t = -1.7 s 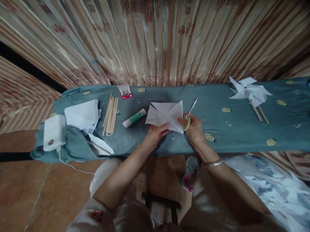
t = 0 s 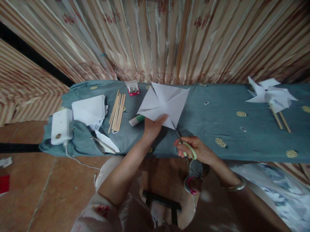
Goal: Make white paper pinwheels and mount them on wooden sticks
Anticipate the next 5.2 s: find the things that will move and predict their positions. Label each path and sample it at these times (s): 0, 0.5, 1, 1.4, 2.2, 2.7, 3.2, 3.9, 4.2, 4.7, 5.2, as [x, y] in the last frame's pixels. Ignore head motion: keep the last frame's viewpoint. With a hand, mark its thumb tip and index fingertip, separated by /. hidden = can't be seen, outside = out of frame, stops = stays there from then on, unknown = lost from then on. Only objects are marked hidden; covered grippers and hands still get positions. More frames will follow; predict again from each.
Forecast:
white paper square with diagonal cuts: [164, 105] [164, 105] [164, 104] [166, 106] [169, 109] [171, 110] [172, 110] [173, 112] stops
left hand: [168, 114]/[161, 106] [168, 115]/[162, 107] [168, 115]/[161, 105] [170, 116]/[161, 104] [172, 120]/[165, 111] [173, 121]/[166, 111] [175, 123]/[168, 116] [177, 124]/[170, 117] stops

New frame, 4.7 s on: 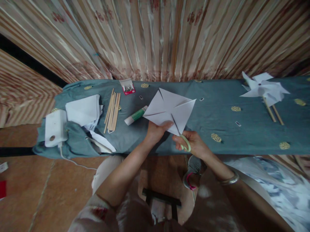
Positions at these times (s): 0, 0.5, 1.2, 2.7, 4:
white paper square with diagonal cuts: [170, 110] [169, 111] [163, 108] [171, 125] [169, 122]
green-handled scissors: [180, 135] [180, 134] [195, 142] [203, 125] [205, 125]
green and white glue stick: [138, 115] [138, 115] [138, 115] [138, 115] [175, 130]
white glue stick cap: [128, 121] [128, 121] [128, 121] [128, 121] [159, 136]
left hand: [174, 122]/[167, 118] [173, 122]/[166, 116] [167, 121]/[161, 110] [153, 125]/[152, 117] [165, 136]/[164, 137]
right hand: [171, 140]/[177, 145] [171, 139]/[178, 146] [188, 149]/[191, 146] [206, 128]/[210, 127] [174, 127]/[173, 131]

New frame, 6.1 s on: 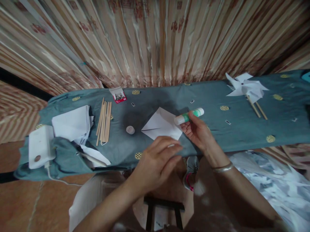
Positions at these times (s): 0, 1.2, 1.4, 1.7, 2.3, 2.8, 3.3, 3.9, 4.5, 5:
green and white glue stick: [189, 116] [177, 117] [176, 116] [174, 115] [171, 115] [169, 118] [170, 120] [175, 118] [175, 116] [173, 115]
left hand: [176, 155]/[179, 144] [170, 147]/[170, 133] [170, 147]/[170, 133] [170, 147]/[170, 133] [171, 147]/[170, 134] [172, 148]/[169, 135] stops
right hand: [187, 112]/[185, 117] [167, 123]/[172, 122] [166, 123]/[171, 122] [165, 122]/[171, 121] [162, 123]/[168, 121] [161, 126]/[166, 125] [162, 128]/[168, 127] [166, 127]/[172, 125] [166, 124]/[171, 122] [164, 124]/[169, 121]

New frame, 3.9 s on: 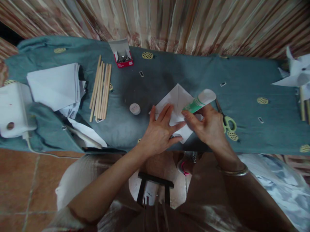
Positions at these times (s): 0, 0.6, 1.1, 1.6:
green and white glue stick: [199, 102] [200, 99] [196, 97] [192, 101]
right hand: [184, 112]/[189, 110] [184, 109]/[190, 107] [181, 107]/[187, 105] [178, 110]/[183, 109]

